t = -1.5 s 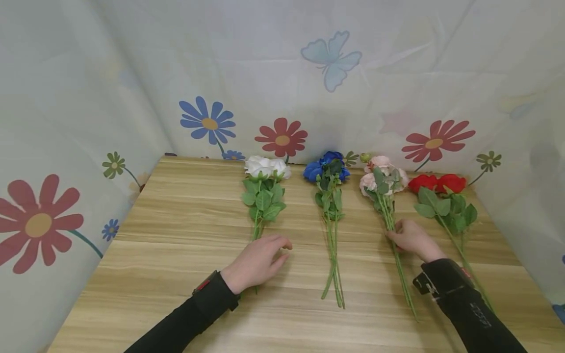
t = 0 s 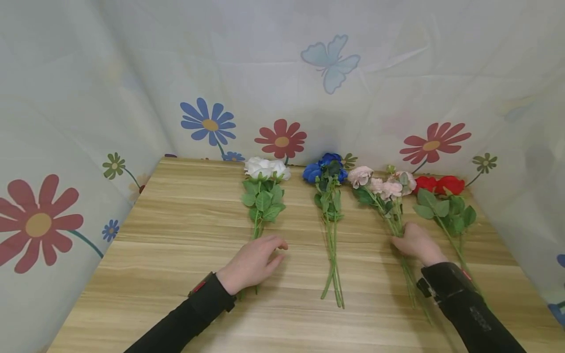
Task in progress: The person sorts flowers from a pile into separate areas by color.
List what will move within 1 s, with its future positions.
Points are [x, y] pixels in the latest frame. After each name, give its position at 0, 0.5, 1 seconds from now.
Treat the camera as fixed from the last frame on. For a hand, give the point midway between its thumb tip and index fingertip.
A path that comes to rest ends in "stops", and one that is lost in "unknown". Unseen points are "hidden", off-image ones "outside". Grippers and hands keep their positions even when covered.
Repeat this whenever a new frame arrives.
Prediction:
right hand: [397, 238] [398, 235] [412, 231]

